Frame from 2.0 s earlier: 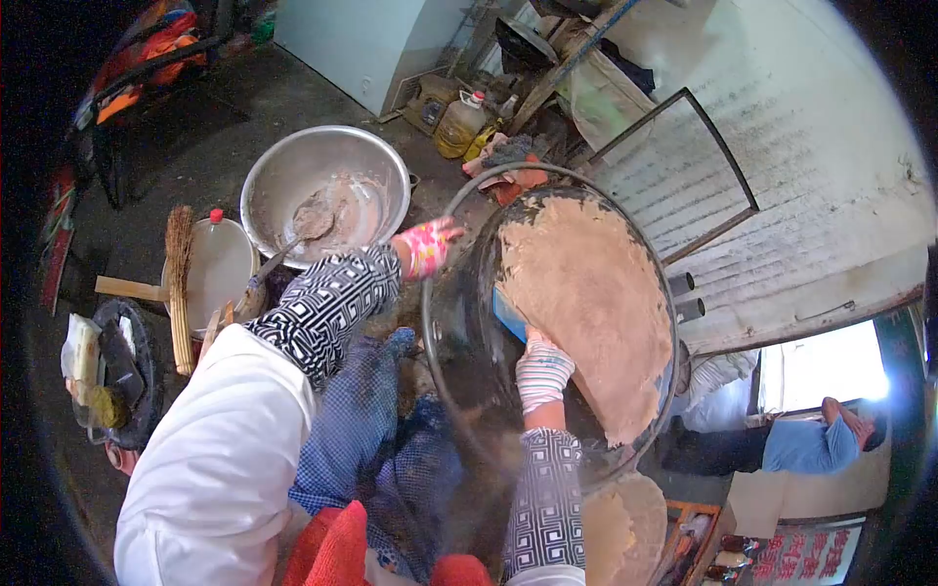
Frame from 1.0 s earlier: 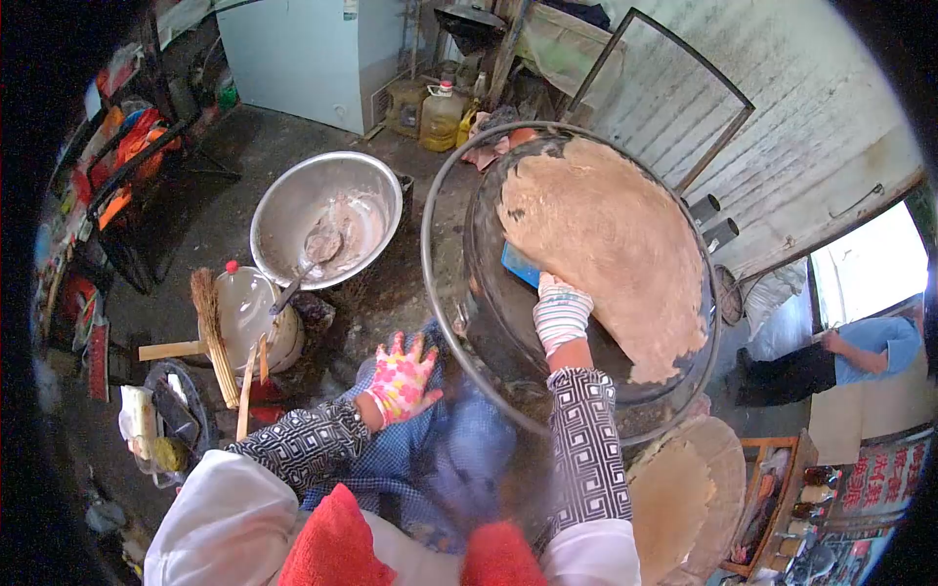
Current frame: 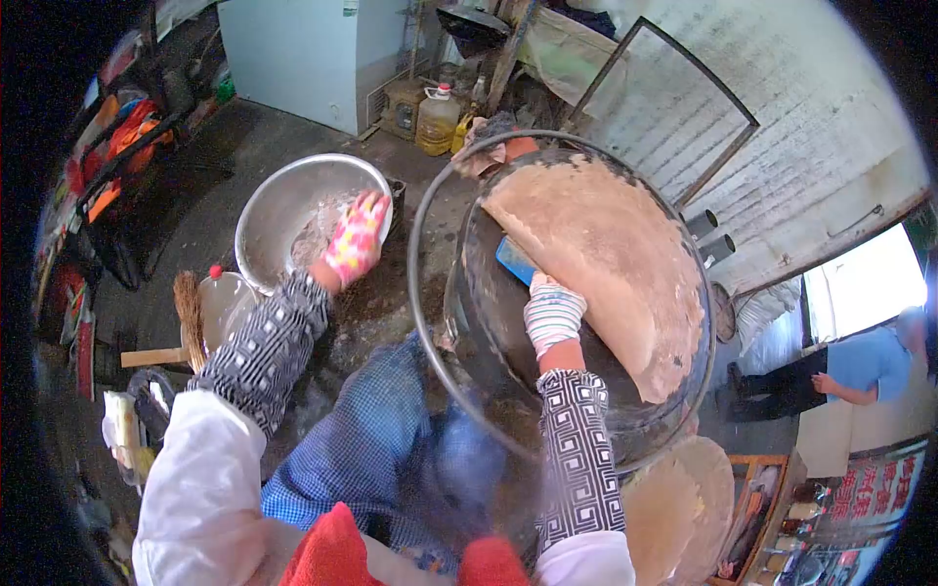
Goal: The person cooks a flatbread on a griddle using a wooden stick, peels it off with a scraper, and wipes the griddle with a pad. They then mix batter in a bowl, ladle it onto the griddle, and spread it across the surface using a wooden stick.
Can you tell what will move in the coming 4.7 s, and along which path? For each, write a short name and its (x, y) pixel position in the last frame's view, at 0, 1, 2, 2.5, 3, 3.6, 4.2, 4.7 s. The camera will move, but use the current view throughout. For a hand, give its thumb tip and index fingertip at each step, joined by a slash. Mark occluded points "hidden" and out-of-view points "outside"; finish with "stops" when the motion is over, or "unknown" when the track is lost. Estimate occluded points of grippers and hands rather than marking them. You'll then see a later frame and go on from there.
large thin flatbread: (608, 261) (622, 259) (620, 250) (632, 253) (647, 268) (607, 308) stops
blue scraper: (517, 262) (526, 241) (539, 241) (559, 234) (583, 348) (599, 484) outside outside
left hand: (370, 233)/(385, 197) (445, 487)/(460, 467) (449, 471)/(458, 451) (451, 473)/(459, 452) (455, 477)/(463, 456) (466, 489)/(476, 474) outside outside
right hand: (540, 287)/(543, 279) (540, 268)/(547, 266) (551, 267)/(558, 267) (566, 259)/(573, 261) (613, 268)/(620, 265) (603, 511)/(609, 495) outside outside

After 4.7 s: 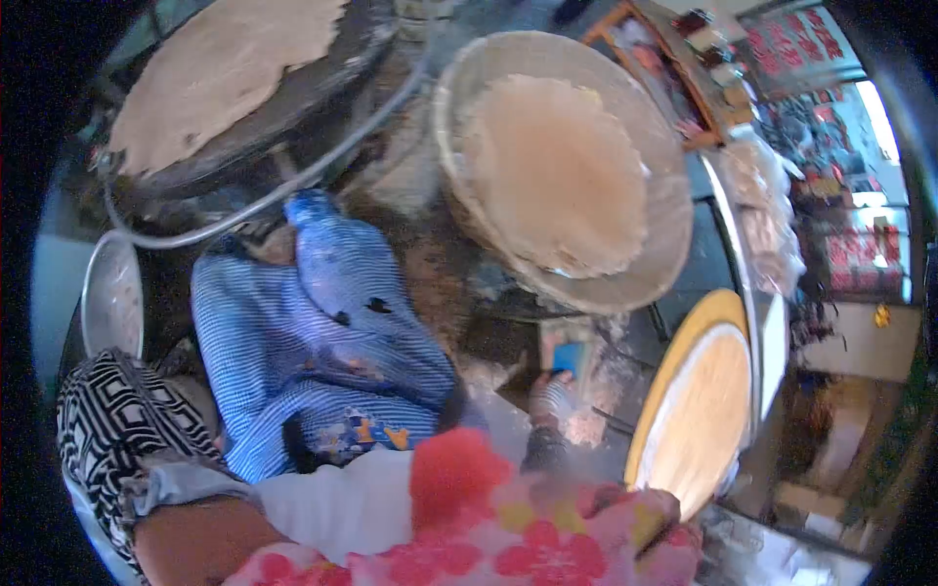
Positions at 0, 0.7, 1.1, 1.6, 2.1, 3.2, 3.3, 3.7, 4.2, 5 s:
large thin flatbread: (220, 70) (220, 70) (239, 76) (232, 81) (464, 112) (559, 160) (559, 162) (483, 110) stops
left hand: outside/(710, 535) (268, 128)/(264, 75) (230, 122)/(207, 106) (243, 135)/(221, 121) (219, 312)/(197, 281) (221, 301)/(207, 275) (222, 301)/(208, 274) (221, 302)/(204, 276) (212, 365)/(187, 344) (236, 355)/(210, 324)
right hand: (549, 378)/(576, 373) (466, 308)/(484, 288) (346, 138)/(346, 144) (330, 116)/(337, 119) (617, 61)/(614, 60) (489, 192)/(496, 196) (496, 186)/(504, 191) (440, 146)/(447, 156) (380, 262)/(385, 248) (498, 348)/(523, 339)

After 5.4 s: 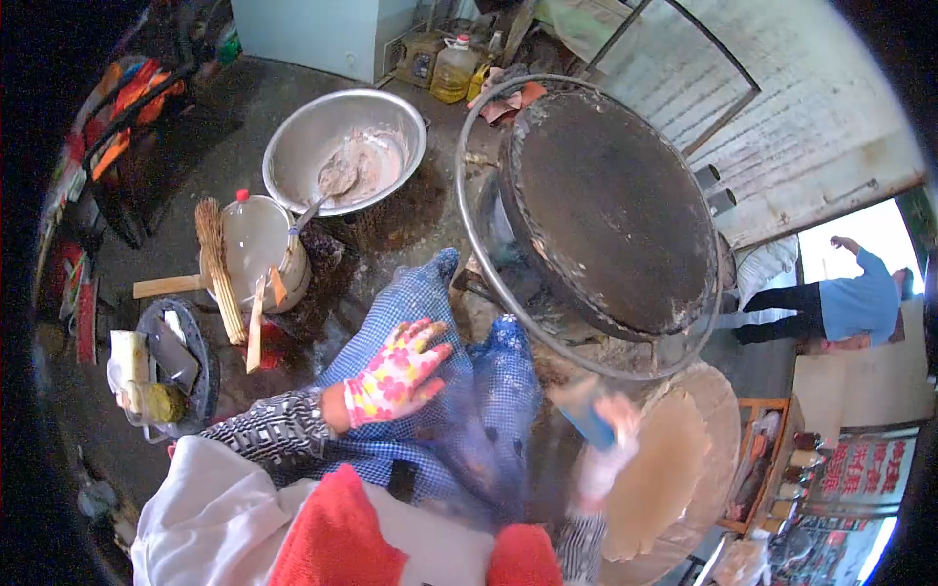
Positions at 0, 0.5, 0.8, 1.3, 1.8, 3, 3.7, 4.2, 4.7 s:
blue scraper: (585, 413) (565, 254) (553, 232) (544, 218) (540, 224) (695, 244) (552, 583) (559, 569) hidden
left hand: (440, 385)/(449, 349) (416, 164)/(427, 137) (469, 169)/(469, 166) (533, 390)/(546, 366) (462, 335)/(466, 288) (482, 310)/(491, 262) unknown
right hand: (600, 418)/(600, 409) (583, 258)/(584, 259) (567, 239)/(571, 240) (563, 213)/(562, 216) (556, 224)/(561, 222) (696, 266)/(696, 273) outside (551, 524)/(569, 528) (403, 265)/(402, 249)

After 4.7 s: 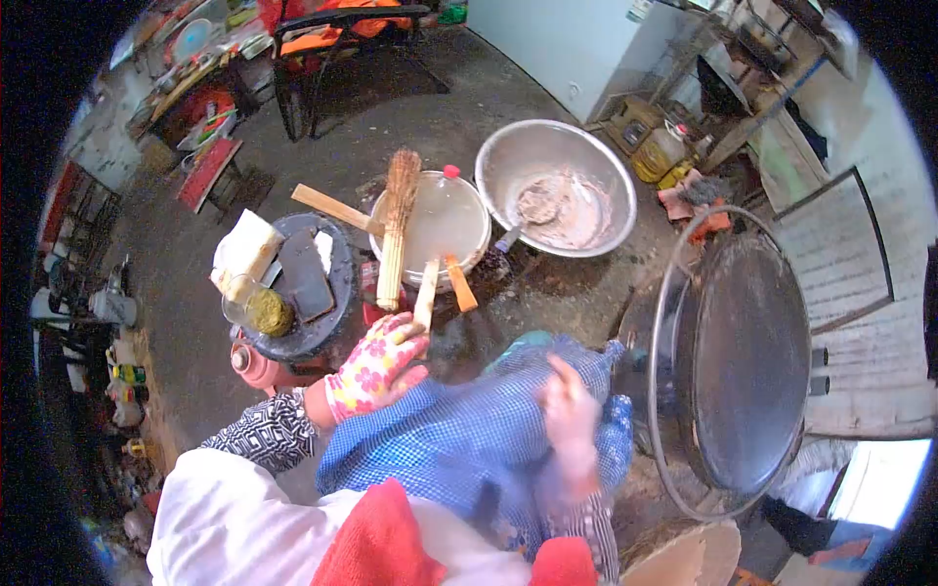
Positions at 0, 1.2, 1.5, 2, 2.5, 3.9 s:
straw brush: (396, 227) (443, 240) (385, 213) (423, 222) (398, 217) (442, 196)
long orange-brown wooden stick: (459, 283) (462, 173) (463, 247) (502, 269) (683, 267) (633, 211)
left hand: (421, 374)/(428, 339) (405, 307)/(419, 260) (387, 259)/(384, 203) (402, 282)/(420, 232) (399, 233)/(396, 198) (518, 239)/(517, 245)
right hand: (552, 376)/(555, 357) (483, 257)/(486, 266) (495, 334)/(504, 342) (524, 337)/(530, 341) (594, 379)/(594, 377) (584, 266)/(581, 266)

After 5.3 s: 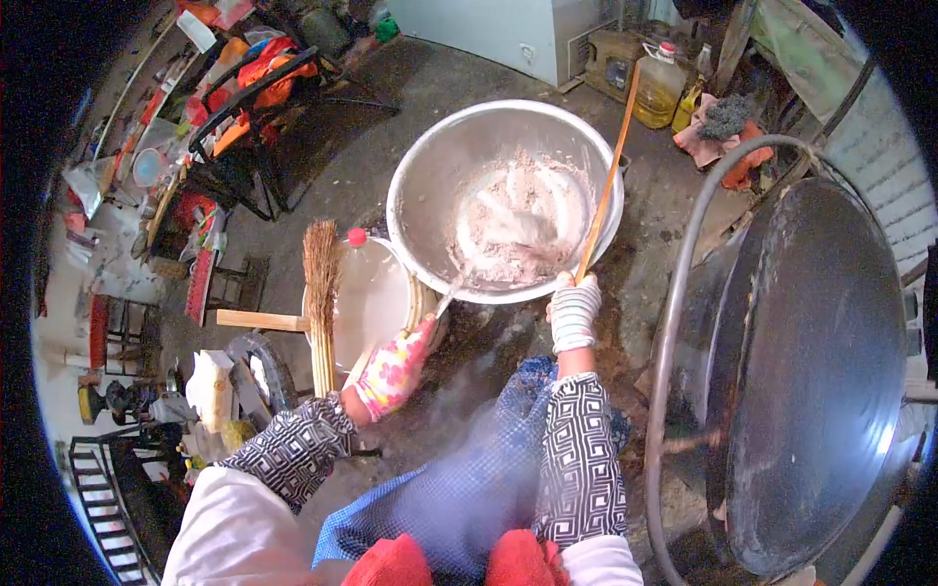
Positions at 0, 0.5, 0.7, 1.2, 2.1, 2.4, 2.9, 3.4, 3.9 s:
metal ladle: (476, 261) (455, 183) (506, 240) (486, 189) (504, 248) (475, 205) (439, 193) (430, 182) (452, 175)
left hand: (416, 358)/(433, 320) (450, 241)/(453, 224) (457, 281)/(468, 263) (469, 248)/(470, 215) (450, 300)/(474, 269) (428, 269)/(445, 232) (397, 251)/(413, 220) (404, 235)/(412, 209) (435, 230)/(441, 195)

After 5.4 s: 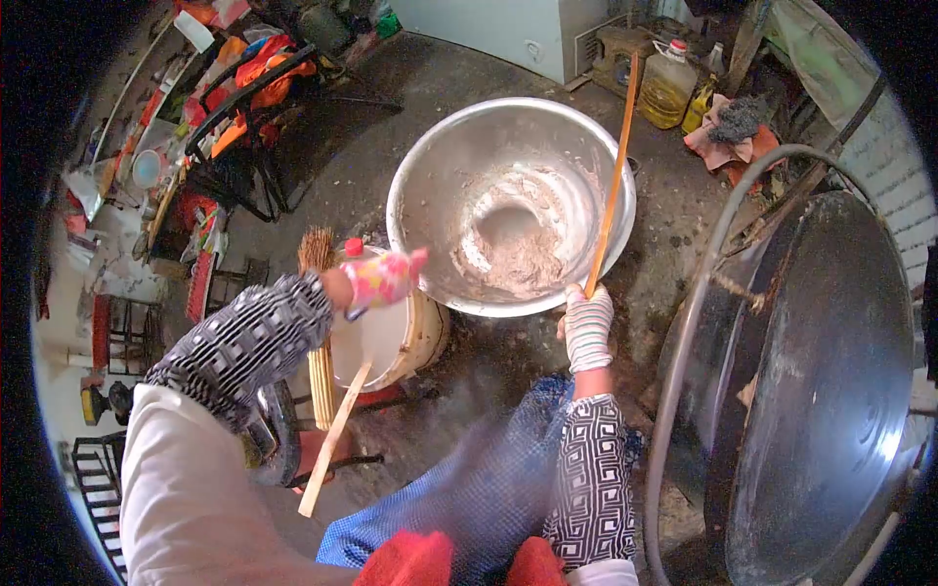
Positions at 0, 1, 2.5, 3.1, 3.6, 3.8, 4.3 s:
metal ladle: (469, 242) (456, 183) (430, 195) (495, 228) (460, 205) (454, 224) (459, 245)
left hand: (413, 278)/(421, 254) (419, 234)/(433, 206) (398, 266)/(407, 231) (444, 288)/(458, 253) (392, 257)/(418, 226) (387, 279)/(418, 243) (358, 281)/(404, 257)

